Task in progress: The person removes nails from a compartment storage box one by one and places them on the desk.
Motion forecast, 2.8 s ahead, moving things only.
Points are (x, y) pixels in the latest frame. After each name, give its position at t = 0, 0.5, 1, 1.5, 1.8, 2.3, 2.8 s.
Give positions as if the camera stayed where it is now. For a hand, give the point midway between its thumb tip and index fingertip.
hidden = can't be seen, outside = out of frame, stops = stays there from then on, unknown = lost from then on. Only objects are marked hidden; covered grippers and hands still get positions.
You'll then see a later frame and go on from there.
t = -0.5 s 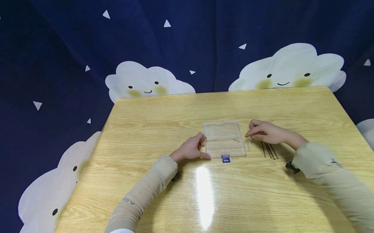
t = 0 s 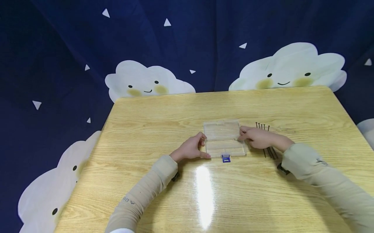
small dark nail: hidden hidden hidden hidden hidden (246, 136) (270, 137)
right hand: (243, 139) (238, 142) (238, 142) (238, 143) (236, 141) (248, 134) (273, 135)

